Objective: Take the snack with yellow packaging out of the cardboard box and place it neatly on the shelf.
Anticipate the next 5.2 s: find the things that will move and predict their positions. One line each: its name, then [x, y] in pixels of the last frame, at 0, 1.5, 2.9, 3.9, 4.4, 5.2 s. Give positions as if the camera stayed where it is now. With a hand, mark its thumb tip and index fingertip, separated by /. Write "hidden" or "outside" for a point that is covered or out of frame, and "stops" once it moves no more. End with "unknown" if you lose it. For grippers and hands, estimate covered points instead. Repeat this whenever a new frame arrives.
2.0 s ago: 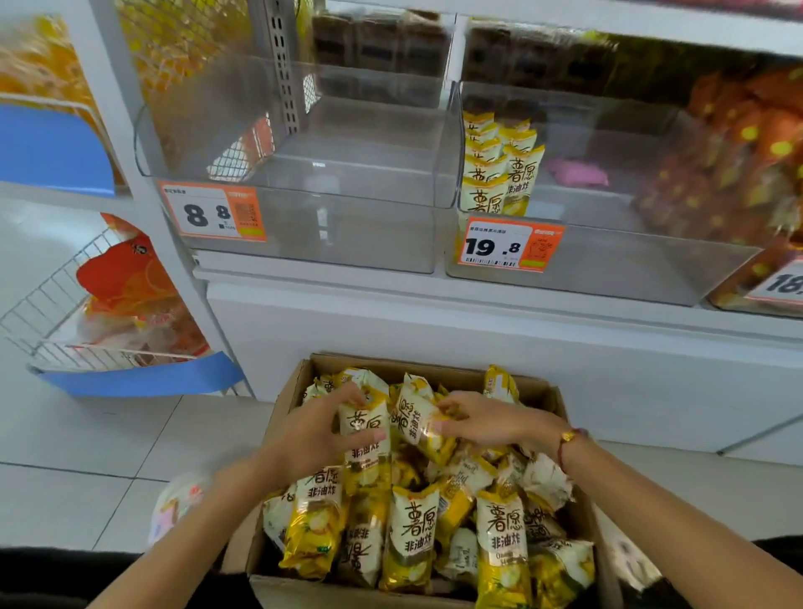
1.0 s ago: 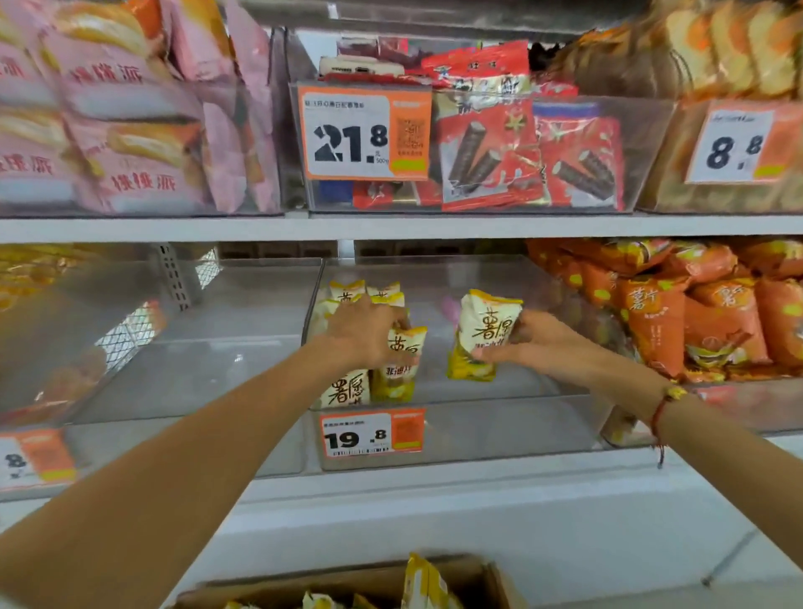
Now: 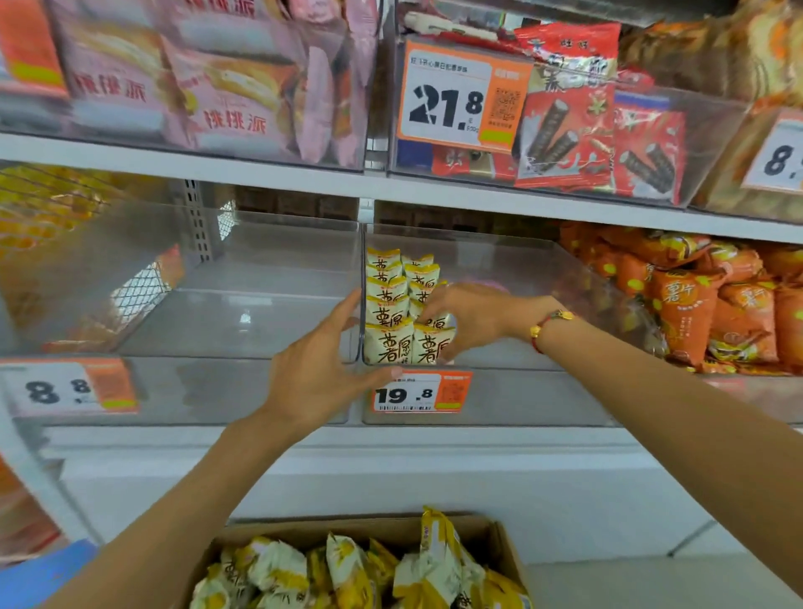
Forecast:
yellow and white snack packet: hidden hidden outside [280, 566] [334, 573] [496, 274]
yellow and white snack packet: hidden hidden outside [403, 597] [404, 533] [546, 294]
left hand: [407, 370]/[366, 279] [432, 354]/[412, 302] outside/[310, 583] [288, 582]/[295, 538] [342, 550]/[327, 537] [506, 280]/[493, 248]
right hand: [434, 360]/[412, 316] [443, 347]/[428, 292] outside [407, 589]/[404, 554] [390, 591]/[390, 520] [532, 309]/[548, 268]

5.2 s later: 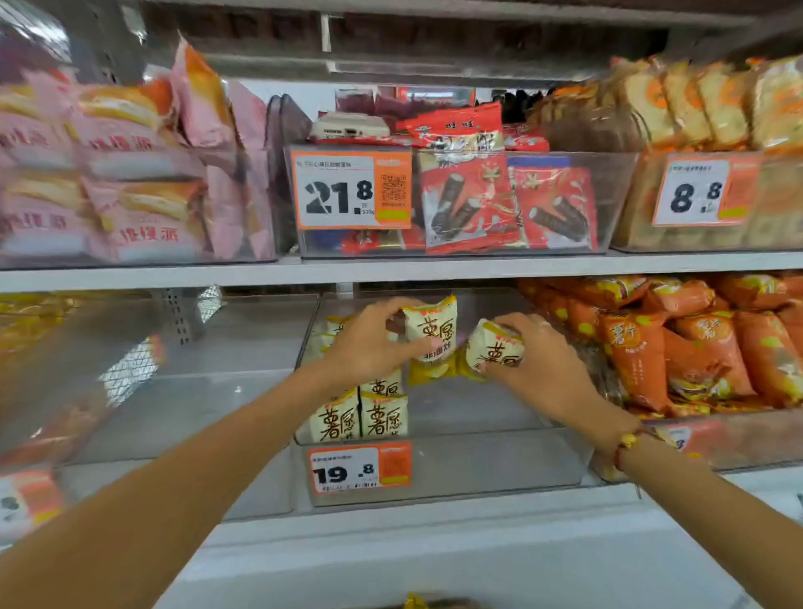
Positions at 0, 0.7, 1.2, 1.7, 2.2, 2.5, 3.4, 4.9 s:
yellow and white snack packet: [432, 337] [408, 347] [410, 325] stops
yellow and white snack packet: [491, 349] [433, 355] [414, 357] [414, 354] [407, 352] stops
yellow and white snack packet: hidden hidden hidden hidden hidden hidden outside [378, 440]
yellow and white snack packet: hidden hidden hidden hidden hidden outside outside [477, 469]
left hand: [441, 343]/[429, 310] [409, 325]/[409, 307] [386, 359]/[388, 339] [400, 378]/[393, 358] [357, 429]/[372, 414] outside/[295, 603] outside [413, 472]/[382, 415]
right hand: [476, 367]/[490, 322] [426, 360]/[431, 344] [404, 372]/[416, 342] [403, 371]/[422, 334] [438, 405]/[429, 386] [407, 606]/[392, 581] outside/[413, 607] [489, 448]/[462, 434]

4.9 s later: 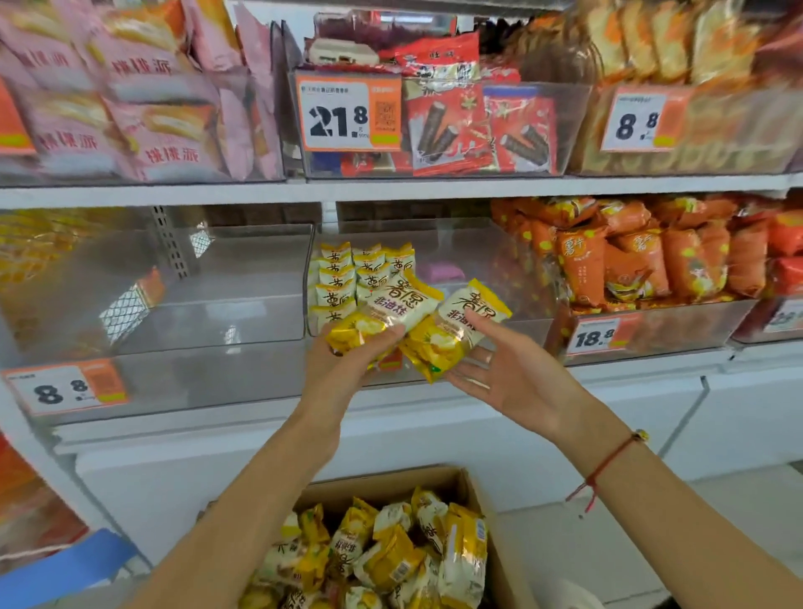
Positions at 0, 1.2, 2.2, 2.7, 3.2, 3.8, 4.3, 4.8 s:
yellow and white snack packet: [381, 315] [420, 255] [409, 273] stops
yellow and white snack packet: [454, 329] [466, 276] [412, 309] [413, 296] stops
yellow and white snack packet: hidden hidden hidden hidden [388, 553] [360, 538] [342, 552] [347, 555]
yellow and white snack packet: [464, 552] [464, 552] [464, 552] [464, 552] [464, 552] [444, 512] [399, 509] [390, 522]
left hand: [409, 329]/[382, 303] [436, 263]/[411, 234] [409, 286]/[417, 270] [378, 325]/[386, 312] [374, 536]/[392, 511] [369, 573]/[368, 516] [347, 575]/[300, 595] [365, 603]/[346, 588]
right hand: [463, 314]/[443, 315] [455, 258]/[466, 273] [407, 308]/[419, 299] [414, 376]/[402, 369] [461, 515]/[462, 475] [425, 527]/[465, 480] [389, 506]/[394, 501] [377, 510]/[384, 508]

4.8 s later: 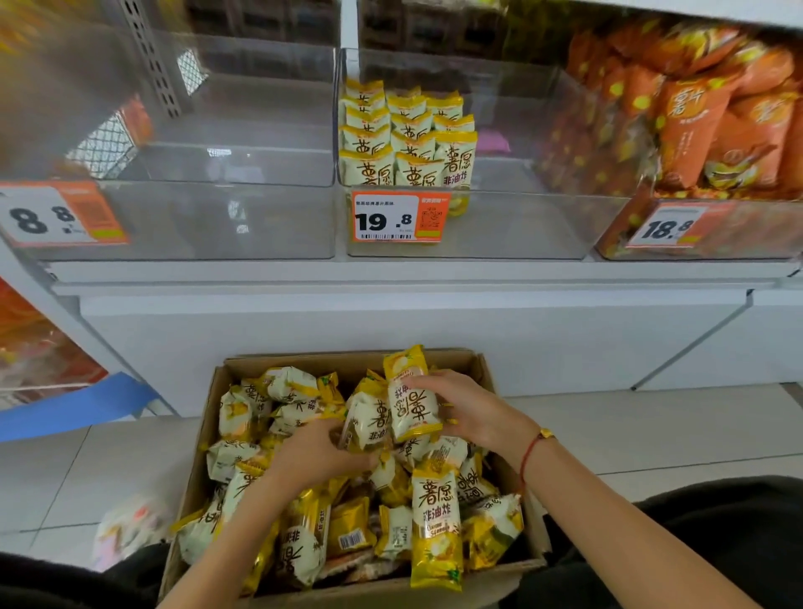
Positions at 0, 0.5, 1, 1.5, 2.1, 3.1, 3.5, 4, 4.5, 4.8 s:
yellow and white snack packet: [365, 418] [398, 294] [489, 126] [456, 195] [455, 191] [464, 193] stops
yellow and white snack packet: [412, 394] [460, 281] [543, 112] [560, 156] [563, 161] [541, 141] [491, 124] [474, 122] [477, 114] [477, 114]
left hand: [383, 459]/[362, 445] [421, 339]/[404, 290] [509, 138]/[496, 71] [468, 192]/[459, 145] [480, 199]/[476, 140] [478, 162]/[468, 134] [467, 167]/[467, 139] [472, 167]/[468, 132] [471, 146]/[452, 112] [438, 200]/[437, 192]
right hand: [401, 382]/[405, 382] [469, 253]/[444, 260] [555, 78]/[536, 80] [566, 133]/[574, 124] [566, 138]/[560, 144] [521, 143]/[545, 144] [478, 134]/[500, 91] [464, 128]/[481, 123] [507, 151]/[507, 134] [511, 244]/[496, 227]

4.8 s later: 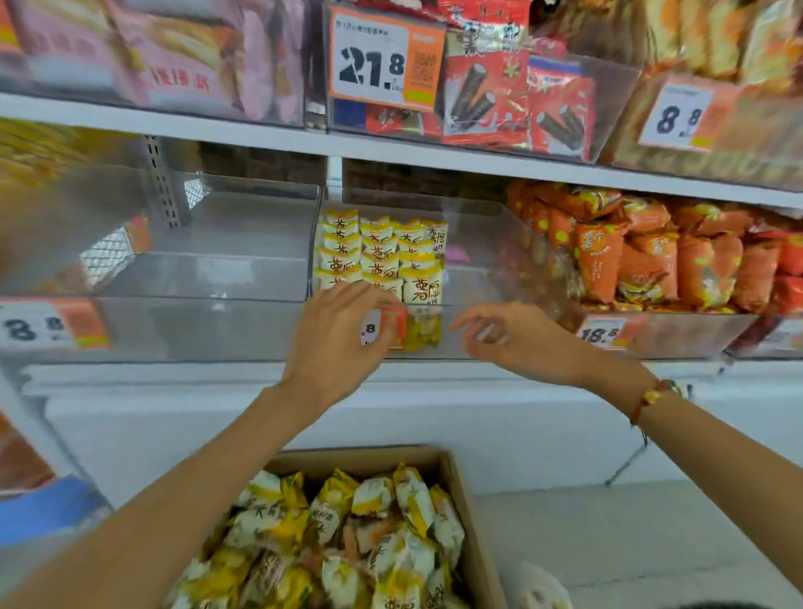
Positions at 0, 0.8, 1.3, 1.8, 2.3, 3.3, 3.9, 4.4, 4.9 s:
yellow and white snack packet: hidden outside [328, 514] [345, 468] [408, 295] [415, 215] [418, 216] [448, 225] [441, 267]
yellow and white snack packet: [413, 497] [413, 496] [412, 490] [410, 417] [500, 268] [440, 256] [440, 256] [441, 247] [441, 237]
left hand: [394, 316]/[395, 308] outside [334, 485]/[337, 504] [349, 442]/[351, 438] [428, 290]/[411, 263] [434, 222]/[416, 204] [437, 223]/[416, 203] [451, 232]/[444, 204] [446, 292]/[437, 268]
right hand: [461, 350]/[448, 335] [413, 517]/[407, 469] [405, 508]/[429, 474] [440, 418]/[420, 413] [527, 263]/[506, 255] [442, 268]/[442, 260] [435, 273]/[454, 240] [443, 243]/[457, 208] [436, 277]/[443, 261]

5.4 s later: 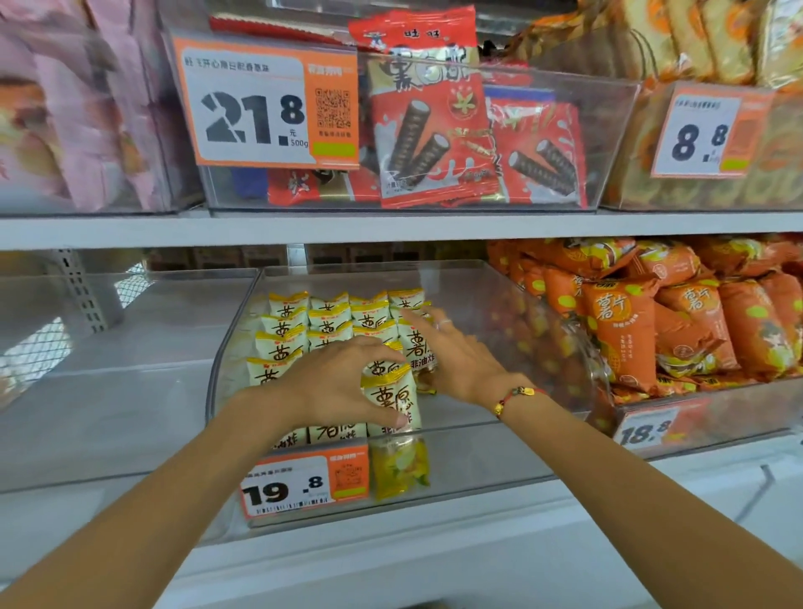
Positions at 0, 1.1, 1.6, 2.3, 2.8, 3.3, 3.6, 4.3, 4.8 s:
yellow and white snack packet: hidden outside outside outside [448, 314] [431, 379] [431, 361] stops
yellow and white snack packet: hidden outside outside outside [552, 341] [476, 392] [457, 408] [444, 404] [441, 404]
left hand: [411, 418]/[414, 350] outside outside [276, 606]/[251, 561] [464, 309]/[437, 287] [435, 369]/[419, 335] [412, 423]/[392, 377] [413, 436]/[375, 395] [402, 393]/[400, 348]
right hand: [418, 373]/[400, 301] outside outside [409, 561]/[405, 563] [557, 334]/[574, 311] [473, 379]/[492, 386] [461, 396]/[458, 387] [444, 395]/[444, 371] [435, 387]/[423, 356]

